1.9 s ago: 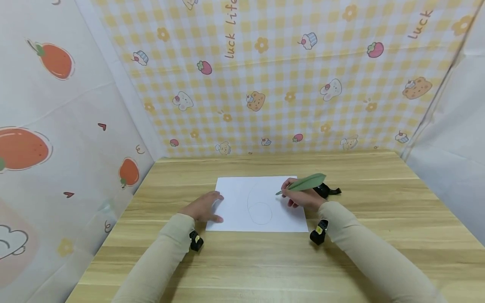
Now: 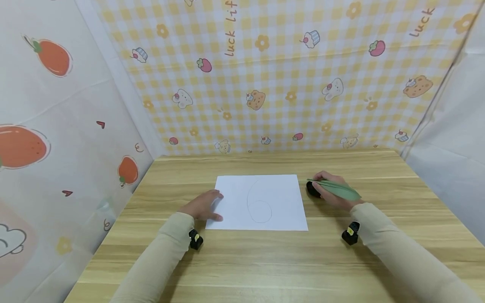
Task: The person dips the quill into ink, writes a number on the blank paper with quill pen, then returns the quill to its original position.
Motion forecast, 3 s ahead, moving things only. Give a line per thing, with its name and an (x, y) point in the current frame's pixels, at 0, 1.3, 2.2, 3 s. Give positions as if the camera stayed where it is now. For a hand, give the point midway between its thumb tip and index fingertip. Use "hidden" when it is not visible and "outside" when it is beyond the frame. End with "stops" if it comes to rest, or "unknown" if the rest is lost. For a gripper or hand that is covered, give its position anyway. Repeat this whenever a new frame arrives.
green feather quill pen: (337, 189) (346, 194) (344, 214) (342, 219)
right hand: (312, 183) (335, 183) (334, 191) (333, 195)

